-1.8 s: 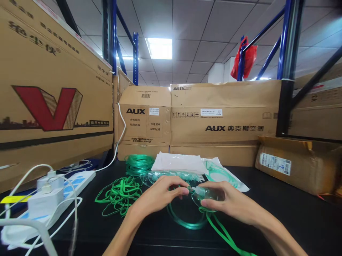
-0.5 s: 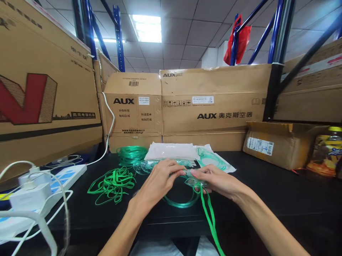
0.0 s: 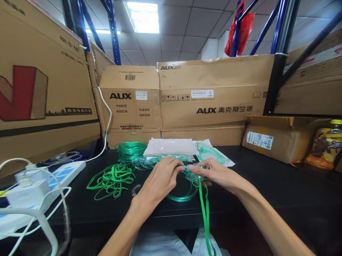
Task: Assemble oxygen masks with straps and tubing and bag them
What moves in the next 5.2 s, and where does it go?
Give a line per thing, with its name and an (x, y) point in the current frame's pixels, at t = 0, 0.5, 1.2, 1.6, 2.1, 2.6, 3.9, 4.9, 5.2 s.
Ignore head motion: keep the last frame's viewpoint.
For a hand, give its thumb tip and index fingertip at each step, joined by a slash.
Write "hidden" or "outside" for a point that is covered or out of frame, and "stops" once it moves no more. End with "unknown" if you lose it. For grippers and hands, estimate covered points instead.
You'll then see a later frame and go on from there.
clear oxygen mask with green strap: (197, 176) (197, 176) (196, 171) (193, 174) (191, 175) (203, 185) (204, 179) (223, 163) (217, 167)
coil of green tubing: (181, 187) (181, 186) (181, 187) (179, 187) (179, 187) (193, 204) (217, 214) (232, 208) (225, 219)
white and clear packaging pouch: (171, 146) (171, 146) (171, 146) (171, 146) (171, 146) (171, 146) (171, 147) (177, 159) (177, 168)
left hand: (181, 167)/(184, 169) (180, 169)/(184, 177) (182, 167)/(186, 171) (181, 166)/(186, 166) (171, 190)/(172, 178) (198, 237)/(196, 233) (197, 150)/(193, 146) (171, 164)/(171, 164) (180, 171)/(183, 169)
right hand: (190, 169)/(198, 180) (189, 175)/(194, 179) (189, 172)/(187, 170) (189, 166)/(195, 183) (196, 163)/(198, 150) (206, 222)/(188, 233) (221, 196)/(219, 194) (250, 187)/(234, 181) (236, 189)/(221, 183)

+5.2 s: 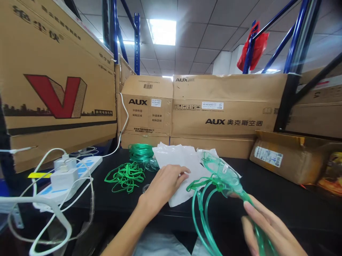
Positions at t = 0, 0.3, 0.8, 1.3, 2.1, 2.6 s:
clear oxygen mask with green strap: (223, 176) (202, 184) (204, 187) (200, 180) (188, 178) (185, 181)
coil of green tubing: (227, 224) (212, 229) (218, 231) (214, 217) (205, 200) (209, 199)
white and clear packaging pouch: (184, 173) (182, 168) (185, 170) (191, 175) (180, 177) (188, 184)
left hand: (188, 175)/(191, 174) (190, 174)/(193, 177) (196, 178)/(202, 174) (214, 197)/(222, 194) (214, 193)/(221, 191) (221, 196)/(231, 193)
right hand: (239, 197)/(226, 191) (224, 206)/(215, 199) (222, 209)/(217, 207) (218, 192)/(212, 196) (218, 207)/(211, 194) (227, 204)/(218, 193)

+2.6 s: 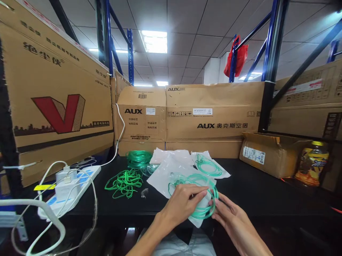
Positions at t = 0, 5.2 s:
clear oxygen mask with green strap: (178, 183) (215, 159)
coil of green tubing: (199, 197) (224, 164)
white and clear packaging pouch: (180, 185) (229, 167)
right hand: (212, 199)/(207, 191) (176, 201)/(173, 196)

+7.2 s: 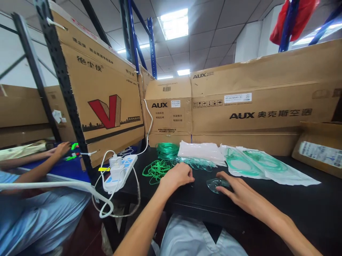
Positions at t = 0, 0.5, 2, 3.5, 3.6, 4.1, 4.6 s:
clear oxygen mask: (218, 186) (219, 186) (221, 182) (218, 183) (219, 183) (219, 183) (217, 178)
small metal nose clip: (192, 184) (196, 186) (212, 179) (209, 179) (209, 179) (209, 180) (205, 176)
left hand: (191, 180)/(190, 180) (192, 187)/(196, 184) (213, 182)/(212, 177) (210, 178)/(208, 180) (209, 178)/(207, 181) (209, 180)/(207, 181) (208, 176)/(206, 173)
right hand: (217, 187)/(214, 177) (217, 187)/(214, 178) (217, 179)/(211, 177) (216, 179)/(212, 180) (215, 179)/(211, 180) (216, 180)/(212, 180) (215, 175)/(211, 173)

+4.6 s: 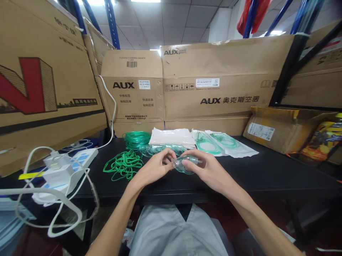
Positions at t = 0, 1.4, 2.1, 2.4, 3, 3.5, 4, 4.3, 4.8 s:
small metal nose clip: (175, 163) (182, 154) (183, 154) stops
left hand: (178, 163)/(176, 160) (182, 155)/(180, 161) (184, 155)/(181, 159) (184, 157)/(181, 158) (184, 160)/(182, 162) (187, 158)/(184, 160) (185, 158)/(183, 158) (185, 157)/(182, 160) (186, 155)/(186, 159)
right hand: (184, 161)/(180, 160) (183, 156)/(183, 151) (183, 158)/(183, 157) (183, 159)/(184, 159) (182, 161)/(185, 160) (186, 159)/(186, 159) (189, 152)/(187, 157) (185, 157)/(184, 158) (185, 155)/(187, 160)

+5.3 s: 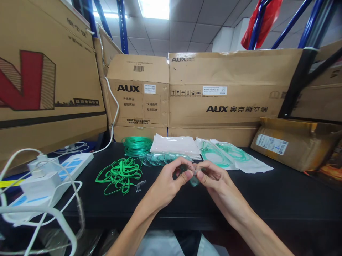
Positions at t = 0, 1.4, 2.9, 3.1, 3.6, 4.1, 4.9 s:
clear oxygen mask: (194, 174) (192, 187) (204, 185) (203, 185) (204, 185) (206, 168) (205, 168)
small metal nose clip: (195, 170) (185, 183) hidden hidden hidden hidden hidden
green elastic strap: hidden hidden (174, 183) (181, 186) (176, 198) (186, 181) (187, 182)
left hand: (196, 171)/(193, 172) (153, 157)/(152, 161) (179, 168)/(178, 166) (188, 179)/(189, 173) (194, 171)/(198, 172) (193, 168)/(196, 170) (193, 168)/(197, 172)
right hand: (196, 172)/(195, 175) (190, 186)/(187, 179) (202, 185)/(198, 177) (202, 186)/(198, 177) (201, 183)/(198, 174) (204, 164)/(200, 161) (203, 162)/(200, 162)

